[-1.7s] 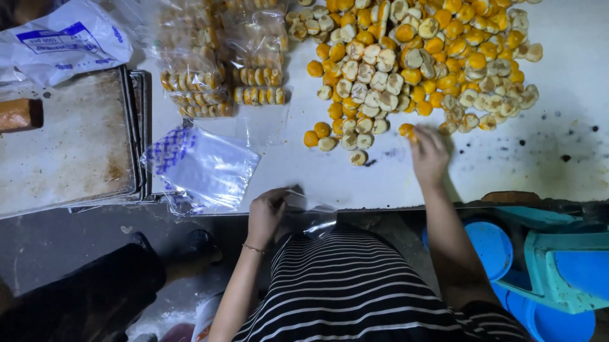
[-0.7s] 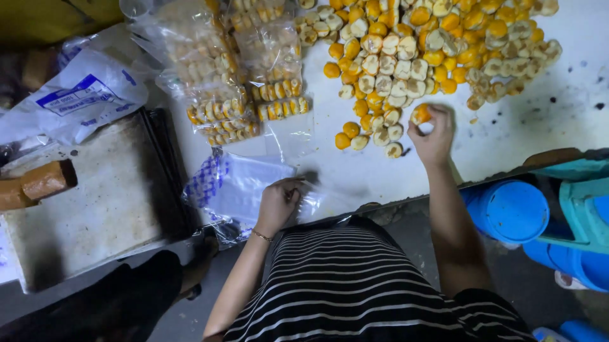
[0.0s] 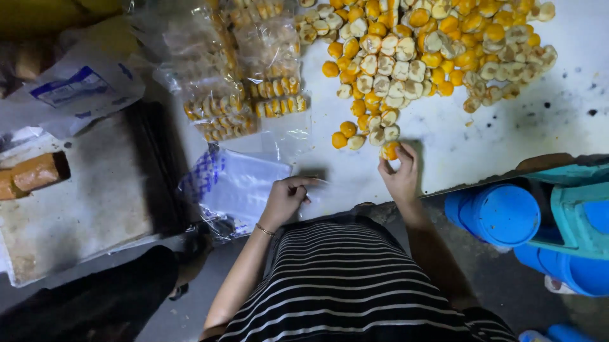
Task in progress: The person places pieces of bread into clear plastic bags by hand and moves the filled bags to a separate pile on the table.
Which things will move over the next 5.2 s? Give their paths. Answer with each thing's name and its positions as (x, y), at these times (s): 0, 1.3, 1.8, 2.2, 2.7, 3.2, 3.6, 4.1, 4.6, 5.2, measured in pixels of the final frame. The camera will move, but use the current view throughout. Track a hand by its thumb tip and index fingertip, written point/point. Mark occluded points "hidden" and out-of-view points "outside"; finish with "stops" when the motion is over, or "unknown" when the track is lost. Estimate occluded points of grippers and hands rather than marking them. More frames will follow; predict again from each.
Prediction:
clear plastic bag: (324, 195) (346, 196) (336, 172) (311, 185) (278, 179) (281, 178) (265, 166) (270, 42) (260, 26) (260, 26)
clear plastic bag: hidden hidden hidden hidden hidden hidden hidden hidden (251, 187) (361, 188)
stack of small yellow bread pieces: (390, 150) (357, 160) (325, 182) (301, 198) (265, 187) (268, 189) (258, 173) (271, 48) (258, 29) (258, 29)
small round yellow bread piece: hidden (336, 137) (336, 137) (336, 137) (331, 117) (296, 166) (232, 156) hidden hidden hidden
left hand: (304, 188)/(319, 181) (350, 197)/(351, 179) (367, 186)/(370, 170) (291, 177)/(295, 179) (254, 161)/(267, 166) (260, 161)/(270, 159) (249, 150)/(248, 148) (264, 200)/(262, 199) (243, 176)/(247, 187) (362, 170)/(362, 172)
right hand: (384, 156)/(398, 146) (362, 178)/(359, 141) (354, 198)/(354, 192) (308, 187)/(305, 176) (323, 127)/(335, 109) (298, 175)/(305, 161) (320, 152)/(318, 128) (301, 38)/(293, 30) (272, 19)/outside (366, 182)/(357, 171)

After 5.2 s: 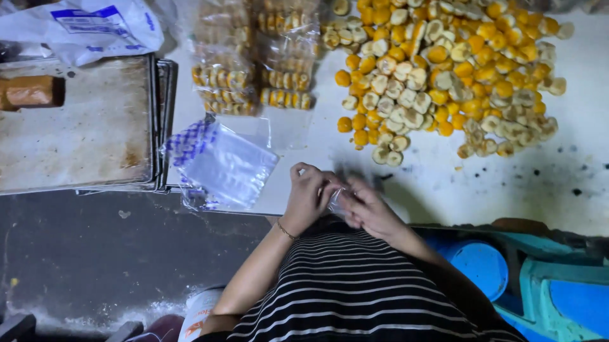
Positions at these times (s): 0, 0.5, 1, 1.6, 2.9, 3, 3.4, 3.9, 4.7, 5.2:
clear plastic bag: (335, 199) (301, 200) (292, 191) (280, 196) (327, 224) (327, 228) (312, 225) (277, 216) (340, 172) (328, 207)
stack of small yellow bread pieces: hidden (360, 138) (363, 141) (356, 140) (380, 155) (374, 159) (347, 158) (342, 103) (328, 164) (318, 210)
left hand: (339, 182)/(339, 184) (279, 193)/(284, 184) (258, 188)/(264, 183) (254, 180)/(260, 180) (305, 221)/(309, 216) (303, 221)/(308, 218) (290, 214)/(302, 215) (256, 203)/(272, 202) (352, 202)/(360, 186) (293, 193)/(286, 162)
right hand: (342, 196)/(337, 183) (351, 149)/(363, 129) (356, 153)/(359, 133) (353, 142)/(356, 131) (373, 159)/(382, 151) (371, 165)/(374, 158) (343, 164)/(350, 156) (337, 111)/(342, 94) (329, 189)/(313, 168) (329, 228)/(300, 200)

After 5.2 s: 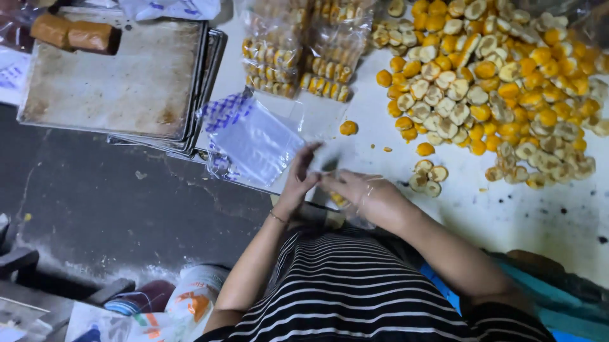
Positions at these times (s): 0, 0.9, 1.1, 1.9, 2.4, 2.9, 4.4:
clear plastic bag: (347, 198) (314, 149) (309, 137) (337, 27) stops
clear plastic bag: hidden hidden hidden (281, 131) (365, 166) (353, 192) (307, 173)
stack of small yellow bread pieces: (338, 198) (307, 154) (296, 135) (335, 28) stops
left hand: (319, 175)/(317, 145) (298, 119)/(295, 126) (287, 107)/(288, 111) (285, 134)/(276, 138) (354, 154)/(355, 156) (333, 164)/(325, 181) (286, 159)/(297, 160)
right hand: (344, 219)/(322, 186) (348, 141)/(337, 128) (306, 138)/(313, 128) (284, 150)/(290, 100) (384, 167)/(428, 153) (388, 170)/(384, 179) (364, 101)/(373, 92)

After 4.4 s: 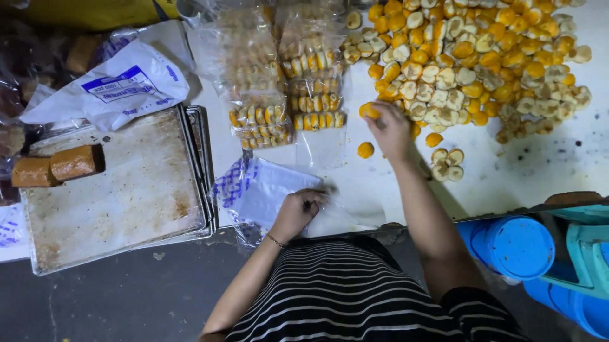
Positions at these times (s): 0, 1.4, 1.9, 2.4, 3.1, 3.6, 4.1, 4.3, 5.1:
clear plastic bag: (344, 209) (377, 236) (337, 224) (367, 195) (388, 202) (395, 224) (371, 212) (350, 207) (364, 215)
stack of small yellow bread pieces: (369, 111) (368, 92) (370, 45) (403, 74) (377, 95) (435, 135) (341, 92) (353, 97) (368, 150)
left hand: (318, 204)/(329, 201) (348, 229)/(360, 221) (310, 224)/(327, 219) (344, 191)/(354, 184) (368, 203)/(372, 193) (373, 214)/(385, 206) (344, 211)/(357, 203) (329, 204)/(342, 196) (338, 215)/(353, 209)
right hand: (364, 116)/(370, 106) (363, 101)/(370, 80) (364, 62)/(370, 27) (399, 94)/(418, 54) (377, 123)/(385, 79) (418, 152)/(450, 126) (344, 102)/(346, 82) (358, 107)/(360, 93) (361, 160)/(359, 136)

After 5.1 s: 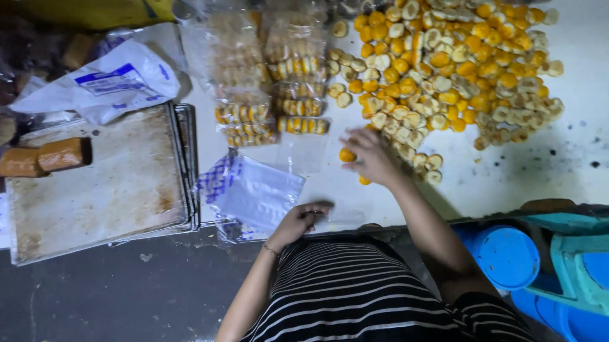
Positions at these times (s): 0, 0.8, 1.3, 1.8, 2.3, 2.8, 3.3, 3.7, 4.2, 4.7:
clear plastic bag: (341, 217) (387, 234) (373, 233) (346, 225) (345, 221) (368, 219) (368, 229) (375, 229) (350, 229) (333, 227)
stack of small yellow bread pieces: (348, 155) (411, 166) (401, 192) (395, 172) (368, 180) (362, 162) (382, 145) (359, 151) (372, 154) (362, 175)
left hand: (316, 216)/(331, 211) (364, 233)/(376, 225) (344, 232)/(359, 224) (321, 221)/(336, 215) (325, 218)/(341, 214) (347, 218)/(358, 211) (358, 215)/(364, 206) (354, 227)/(362, 217) (328, 230)/(339, 221) (307, 225)/(319, 217)
right hand: (342, 164)/(340, 141) (409, 178)/(402, 172) (397, 197)/(396, 187) (391, 178)/(400, 171) (365, 186)/(372, 175) (363, 161)/(366, 148) (373, 158)/(390, 142) (351, 161)/(362, 143) (367, 154)/(378, 149) (354, 179)/(367, 173)

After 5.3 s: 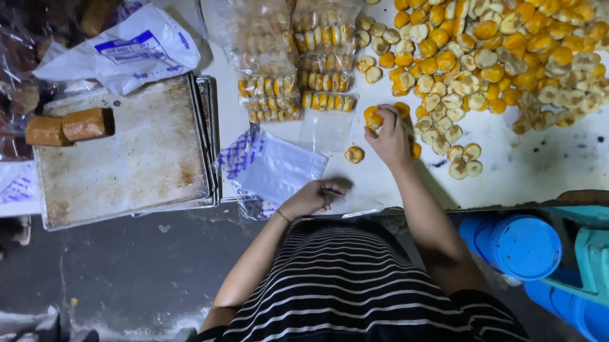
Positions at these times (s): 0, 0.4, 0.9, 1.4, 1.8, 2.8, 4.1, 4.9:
clear plastic bag: (357, 203) (356, 200) (397, 178) (374, 196) (365, 189) (339, 108) (334, 56) (334, 56)
clear plastic bag: hidden hidden hidden hidden hidden hidden (418, 178) (350, 198)
stack of small yellow bread pieces: (375, 119) (362, 146) (364, 177) (366, 207) (356, 192) (341, 106) (333, 57) (333, 57)
left hand: (332, 198)/(345, 192) (343, 192)/(352, 189) (410, 182)/(409, 165) (354, 183)/(362, 188) (351, 166)/(353, 170) (312, 99)/(310, 93) (399, 175)/(398, 171) (323, 195)/(330, 190)
right hand: (368, 125)/(379, 109) (357, 160)/(371, 137) (388, 193)/(373, 175) (397, 175)/(395, 161) (367, 178)/(369, 166) (366, 90)/(361, 99) (443, 162)/(449, 158) (396, 122)/(397, 107)

